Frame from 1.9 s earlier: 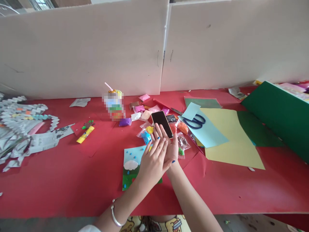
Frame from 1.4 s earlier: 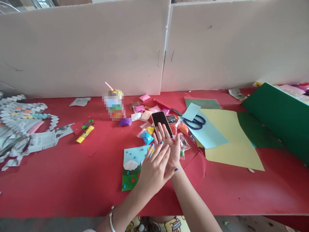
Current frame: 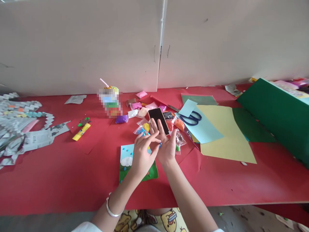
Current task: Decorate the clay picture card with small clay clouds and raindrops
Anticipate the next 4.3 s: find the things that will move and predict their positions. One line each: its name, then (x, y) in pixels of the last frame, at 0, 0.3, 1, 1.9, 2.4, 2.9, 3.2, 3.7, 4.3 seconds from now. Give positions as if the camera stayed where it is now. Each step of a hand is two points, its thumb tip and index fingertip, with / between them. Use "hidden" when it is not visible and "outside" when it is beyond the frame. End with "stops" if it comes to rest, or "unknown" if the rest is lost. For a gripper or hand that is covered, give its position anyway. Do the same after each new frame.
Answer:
small piece of blue clay: hidden (150, 134) (147, 142) (151, 148) (151, 150) (152, 152) (152, 152) (152, 152) hidden
left hand: (156, 143)/(160, 132) (146, 139)/(152, 129) (146, 141)/(147, 141) (150, 147)/(150, 147) (152, 149)/(151, 150) (140, 141)/(143, 139) (140, 142)/(143, 140) (141, 142)/(143, 140) (138, 141)/(142, 139)
right hand: (175, 127)/(159, 118) (157, 129)/(150, 128) (146, 143)/(146, 141) (152, 149)/(152, 149) (151, 151)/(153, 151) (152, 151)/(152, 152) (153, 152)/(153, 153) (153, 152)/(153, 153) (154, 161)/(152, 152)

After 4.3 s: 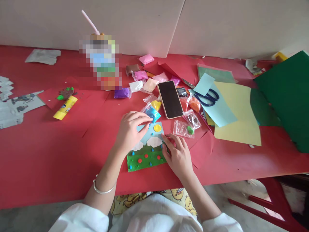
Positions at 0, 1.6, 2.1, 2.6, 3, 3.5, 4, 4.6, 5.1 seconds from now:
bag of blue clay: (153, 114) (153, 114) (147, 113) (166, 154) (171, 176) (170, 183) (170, 177) (175, 164) (178, 156)
right hand: (165, 145)/(162, 135) (164, 139)/(158, 128) (146, 116)/(147, 107) (165, 153)/(159, 138) (171, 175)/(164, 163) (170, 179)/(162, 169) (170, 174)/(162, 163) (174, 164)/(171, 152) (174, 157)/(174, 145)

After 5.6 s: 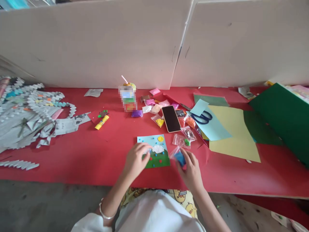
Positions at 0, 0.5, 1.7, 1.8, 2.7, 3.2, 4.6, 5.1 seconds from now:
clay picture card: (153, 151) (153, 152) (142, 137) (143, 141) (144, 144) stops
bag of blue clay: (179, 157) (186, 153) (183, 155) stops
yellow glue stick: (103, 121) (103, 121) (101, 121) (95, 123) (94, 129) (94, 129) (171, 132) (155, 127)
yellow glue stick cap: (98, 127) (98, 127) (98, 127) (98, 127) (98, 127) (98, 127) (112, 157) (114, 148)
left hand: (147, 152)/(152, 150) (142, 148)/(138, 138) (99, 126)/(99, 122) (94, 127)/(94, 124) (119, 134)/(121, 132) (128, 139)/(130, 139) (115, 152)/(114, 166) (119, 149)/(114, 145)
right hand: (177, 159)/(178, 147) (171, 155)/(169, 146) (151, 136)/(149, 135) (152, 138)/(150, 138) (151, 136)/(149, 133) (153, 139)/(149, 136) (158, 131)/(151, 140) (143, 129)/(146, 133)

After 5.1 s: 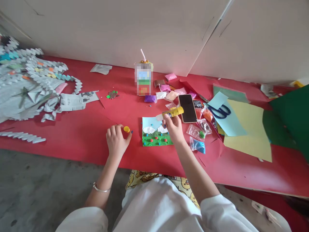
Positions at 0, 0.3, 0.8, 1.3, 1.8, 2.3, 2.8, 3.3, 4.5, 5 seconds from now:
yellow glue stick: (171, 113) (151, 119) (148, 118) (161, 107) (151, 115) (148, 116) (166, 105) (172, 123) stops
left hand: (130, 131)/(125, 128) (145, 136)/(146, 127) (145, 136)/(146, 128) (145, 136)/(146, 127) (145, 136)/(146, 127) (145, 135)/(146, 127) (140, 129)/(141, 124) (141, 122)/(143, 120) (151, 117)/(154, 119) (150, 119)/(151, 120)
right hand: (165, 113)/(164, 118) (146, 121)/(150, 122) (144, 122)/(148, 121) (152, 112)/(155, 113) (147, 119)/(150, 118) (145, 120)/(149, 119) (160, 108)/(161, 107) (168, 124)/(168, 117) (173, 122)/(174, 115) (173, 122)/(173, 116)

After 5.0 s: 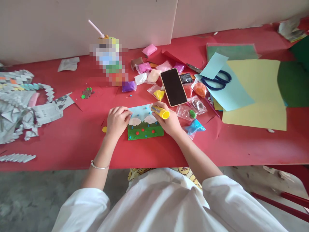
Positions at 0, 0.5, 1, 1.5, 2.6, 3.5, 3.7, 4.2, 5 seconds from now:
tiny blue clay raindrop: (130, 96) (130, 96) (130, 95) (133, 110) hidden hidden hidden hidden hidden
left hand: (130, 114)/(133, 115) (130, 114)/(131, 114) (129, 95)/(131, 95) (132, 110)/(134, 110) (131, 110)/(133, 109) (131, 110)/(133, 110) (131, 110)/(132, 110) (128, 111)/(132, 110) (130, 117)/(134, 112)

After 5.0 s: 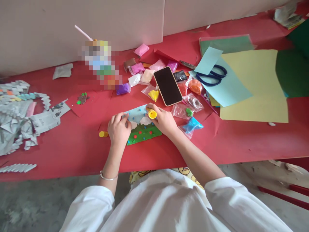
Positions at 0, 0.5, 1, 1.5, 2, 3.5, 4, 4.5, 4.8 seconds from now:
clay picture card: (141, 124) (141, 124) (141, 124) (141, 124) (141, 124) (139, 126) (98, 121) (44, 86) (55, 91)
yellow glue stick: (152, 113) (153, 114) (154, 116) (163, 109) (161, 111) (157, 107) (150, 115) (144, 117) (144, 117)
left hand: (126, 121)/(129, 114) (126, 118)/(130, 114) (129, 114)/(130, 115) (128, 115)/(129, 116) (124, 118)/(130, 114) (120, 118)/(121, 111) (75, 120)/(77, 119) (22, 88)/(22, 89) (22, 78)/(25, 80)
right hand: (150, 115)/(146, 106) (150, 116)/(147, 107) (148, 118)/(147, 110) (152, 111)/(154, 103) (151, 112)/(152, 105) (150, 108)/(149, 102) (156, 112)/(144, 107) (125, 143)/(117, 137) (119, 143)/(113, 134)

